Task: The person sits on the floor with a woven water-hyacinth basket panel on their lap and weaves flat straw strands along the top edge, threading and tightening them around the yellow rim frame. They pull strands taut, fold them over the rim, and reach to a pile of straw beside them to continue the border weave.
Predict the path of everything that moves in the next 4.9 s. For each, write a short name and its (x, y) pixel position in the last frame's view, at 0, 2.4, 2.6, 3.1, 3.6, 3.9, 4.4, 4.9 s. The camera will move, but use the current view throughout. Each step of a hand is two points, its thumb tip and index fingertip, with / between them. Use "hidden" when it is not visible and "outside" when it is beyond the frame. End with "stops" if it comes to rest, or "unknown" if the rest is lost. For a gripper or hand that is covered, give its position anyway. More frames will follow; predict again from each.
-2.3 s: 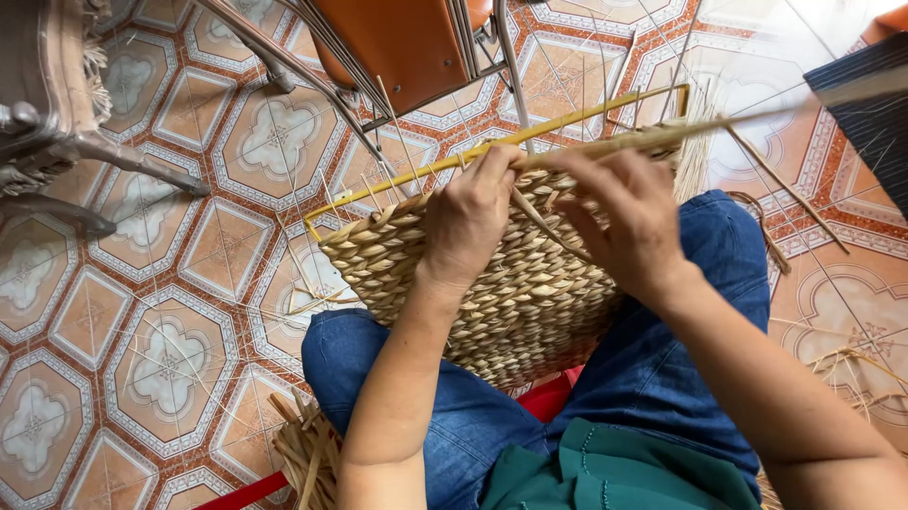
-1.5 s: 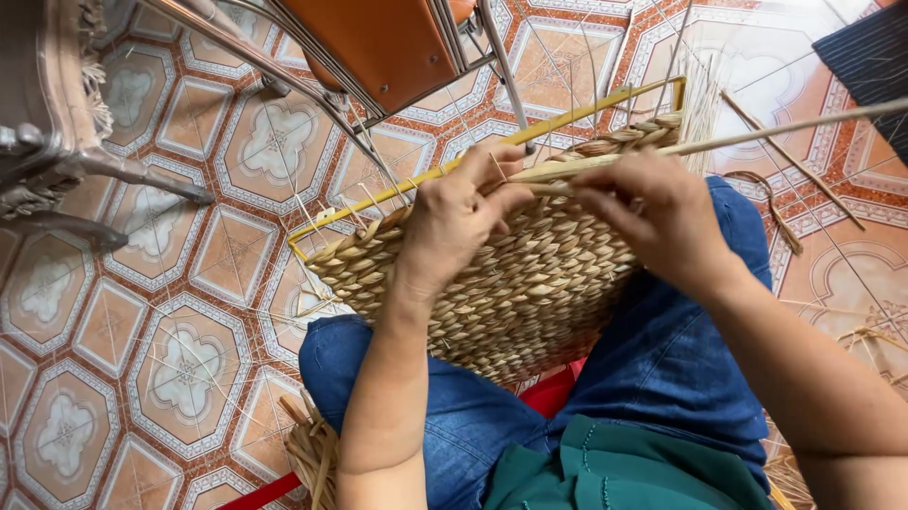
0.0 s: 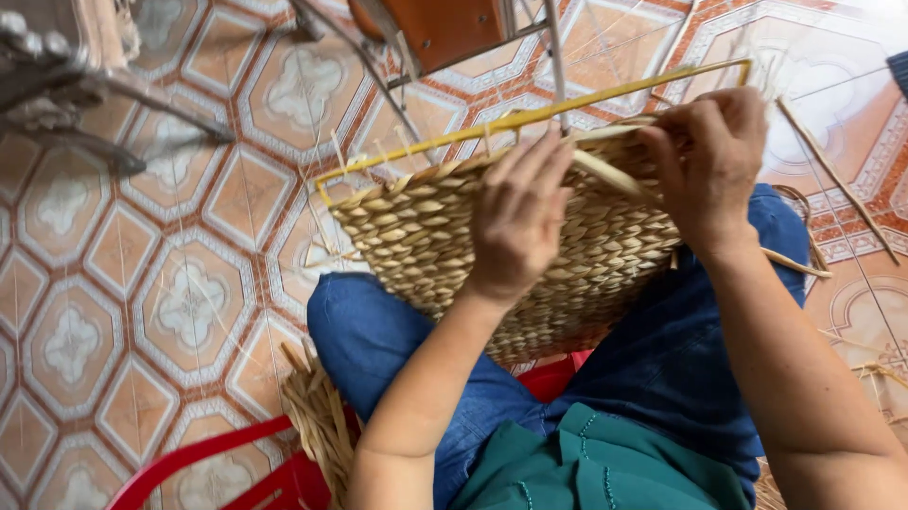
woven water-hyacinth panel with yellow rim frame: (546, 234) hidden hidden hidden (487, 258) (527, 258) (527, 250) (523, 258)
long twisted tan straw strand: (638, 190) hidden hidden hidden (613, 249) (634, 231) (755, 248) (767, 249)
short tan straw strand: (617, 132) hidden hidden hidden (557, 175) (581, 180) hidden hidden
long pale straw strand: hidden (481, 375) (509, 358) (577, 307) (744, 185) (768, 295) (580, 171) (757, 275)
left hand: (565, 186)/(561, 148) (554, 288)/(569, 270) (583, 264)/(592, 243) (546, 327)/(544, 316) (498, 212)/(488, 185) (553, 183)/(556, 166) (550, 204)/(549, 204) (552, 164)/(547, 154)

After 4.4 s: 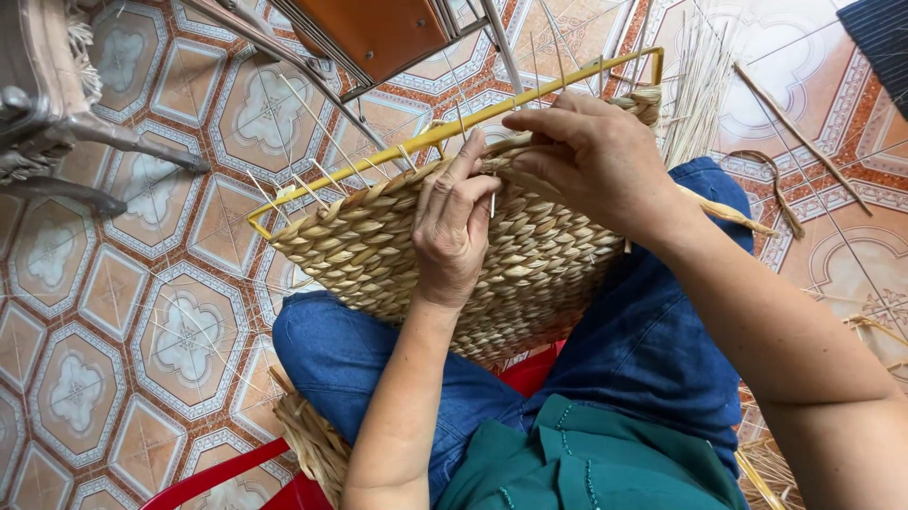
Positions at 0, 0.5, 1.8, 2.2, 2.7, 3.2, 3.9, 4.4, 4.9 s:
long twisted tan straw strand: (702, 204) (714, 204) (630, 250) (635, 253) (544, 151) (592, 168) (662, 194) (805, 28) (740, 115)
long pale straw strand: (518, 144) (707, 233) (756, 46) (750, 57) (713, 69) (734, 95) (558, 168) (617, 259) (635, 251)
left hand: (494, 183)/(490, 183) (490, 140)/(481, 131) (514, 132)/(517, 118) (520, 146)/(514, 120) (512, 121)/(511, 118) (546, 133)/(540, 123) (525, 115)/(520, 111) (540, 123)/(541, 115) (550, 122)/(543, 99)
right hand: (516, 162)/(517, 127) (543, 168)/(558, 146) (603, 122)/(630, 99) (591, 144)/(623, 120) (558, 159)/(571, 127) (570, 113)/(585, 107) (578, 126)/(576, 121) (574, 139)/(580, 97) (576, 111)/(600, 103)

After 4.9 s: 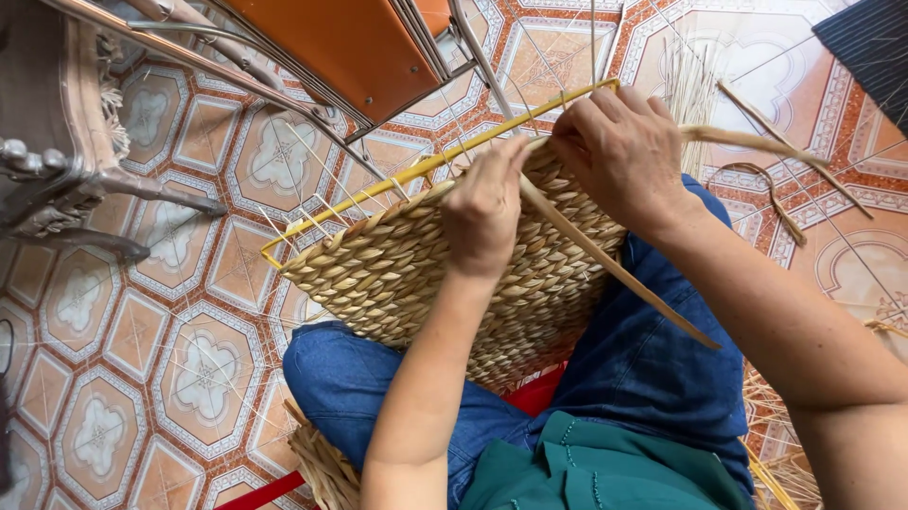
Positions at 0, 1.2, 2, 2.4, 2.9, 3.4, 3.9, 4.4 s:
long twisted tan straw strand: (702, 135) (540, 131) (561, 179) (591, 181) (558, 169) (778, 94) (647, 59) (640, 223)
long pale straw strand: (613, 266) hidden (696, 79) (628, 122) (672, 102) (744, 60) (665, 94) (602, 120)
left hand: (525, 152)/(516, 132) (520, 148)/(511, 145) (534, 142)/(529, 140) (513, 153)/(510, 127) (537, 135)/(539, 127) (557, 145)/(555, 129) (537, 140)/(533, 135) (556, 133)/(562, 127)
right hand: (551, 138)/(573, 129) (562, 115)/(575, 111) (563, 156)/(561, 130) (603, 124)/(632, 114) (549, 175)/(571, 137) (586, 127)/(590, 114) (557, 133)/(561, 115) (609, 134)/(632, 100)

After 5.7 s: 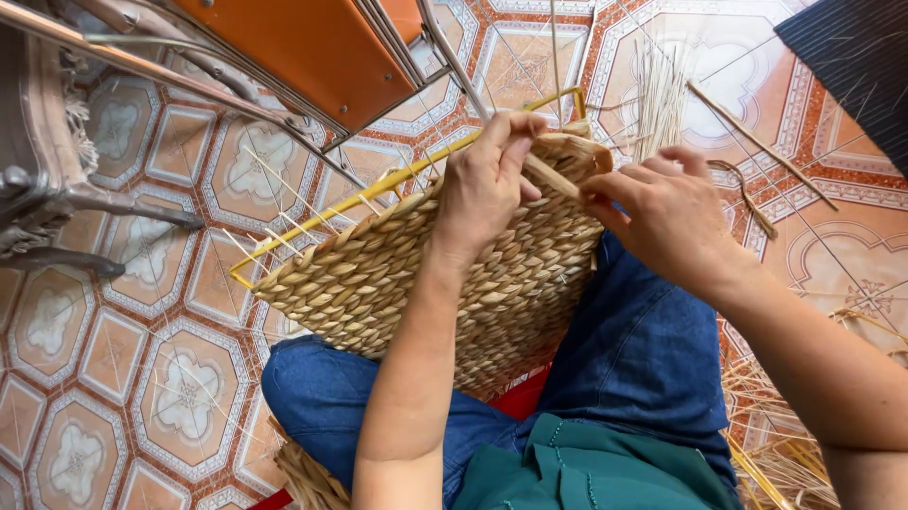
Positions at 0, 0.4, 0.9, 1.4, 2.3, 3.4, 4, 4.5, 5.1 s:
long twisted tan straw strand: (560, 181) (588, 61) (655, 63) (576, 123) (650, 61) (575, 125) (624, 57) (513, 205) (578, 241)
long pale straw strand: (582, 146) (564, 145) (593, 168) (607, 155) (670, 79) (604, 163) (652, 123) (639, 131) (554, 108)
left hand: (533, 139)/(536, 127) (543, 136)/(530, 137) (552, 130)/(546, 124) (549, 153)/(525, 126) (562, 133)/(556, 128) (550, 162)/(541, 154) (529, 152)/(519, 134) (563, 124)/(557, 108) (558, 158)/(567, 124)
right hand: (590, 206)/(601, 183) (577, 132)/(583, 124) (585, 135)/(593, 105) (585, 127)/(612, 120) (696, 31)/(704, 24) (543, 152)/(534, 144) outside (676, 135)/(649, 99) (550, 97)/(544, 91)

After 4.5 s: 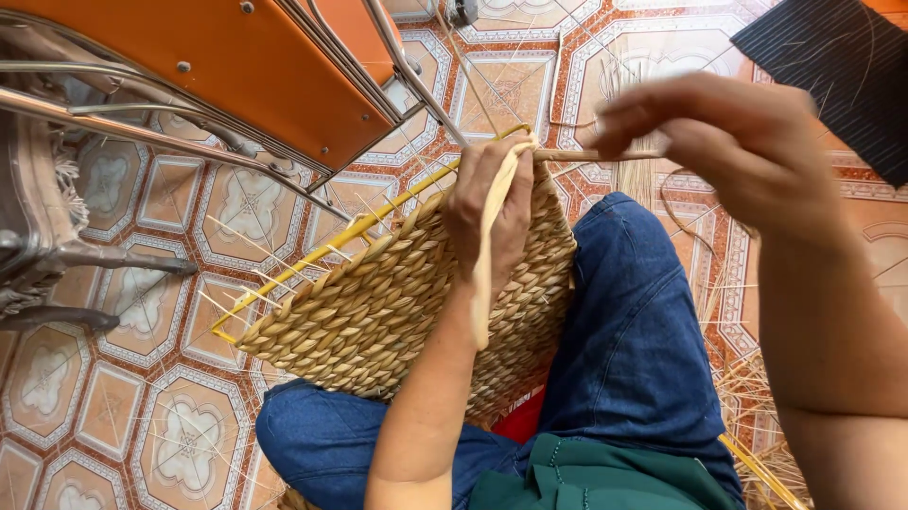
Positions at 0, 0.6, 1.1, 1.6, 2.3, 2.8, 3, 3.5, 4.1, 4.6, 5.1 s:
long twisted tan straw strand: (490, 234) (555, 266) (590, 252) (605, 254) (660, 219) (652, 218) (655, 217) (561, 263) (418, 220) (471, 182) (470, 192)
long pale straw strand: (603, 156) (525, 131) (455, 127) (481, 139) (543, 172) (507, 149) hidden hidden hidden hidden hidden
left hand: (530, 154)/(524, 138) (528, 186)/(533, 155) (502, 182)/(498, 158) (532, 162)/(509, 171) (552, 191)/(547, 186) (532, 175)/(505, 173) (532, 191)/(519, 194) (502, 193)/(492, 154) (521, 194)/(522, 163) (475, 212)/(449, 195) (474, 200)/(475, 180)
right hand: (633, 166)/(605, 131) (519, 124)/(512, 118) (544, 152)/(502, 135) (534, 155)/(516, 150) (542, 162)/(530, 143) (532, 166)/(522, 146) (532, 171)/(522, 144) (535, 152)/(525, 138) (505, 142)/(505, 136) (502, 140)/(513, 137) (504, 176)/(493, 161)

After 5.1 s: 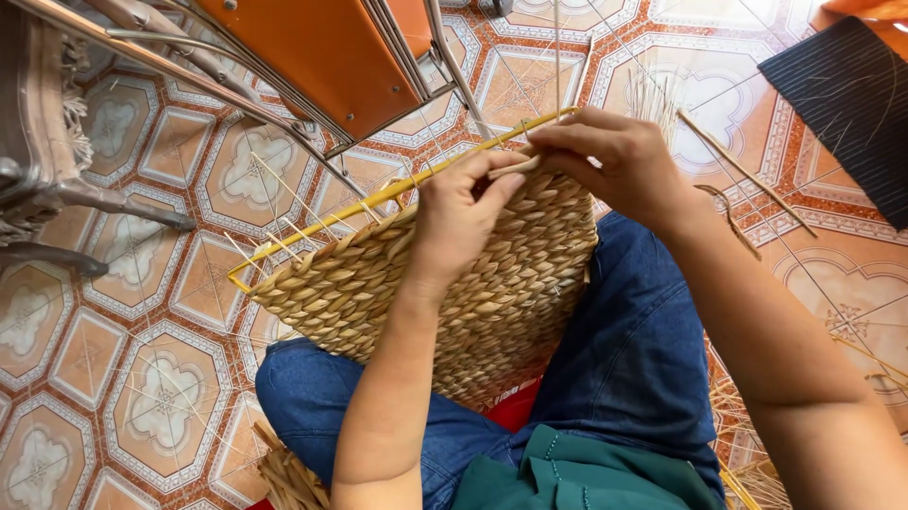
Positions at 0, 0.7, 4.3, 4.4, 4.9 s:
woven water-hyacinth panel with yellow rim frame: (447, 276) (443, 277) (474, 254) (469, 270) (387, 324)
flat golden straw strand: hidden hidden outside outside (334, 345)
left hand: (518, 175)/(521, 156) (533, 176)/(522, 141) outside outside (450, 215)/(434, 194)
right hand: (550, 157)/(541, 141) (539, 138)/(535, 135) (463, 174)/(468, 177) (476, 176)/(483, 180) (470, 172)/(475, 167)

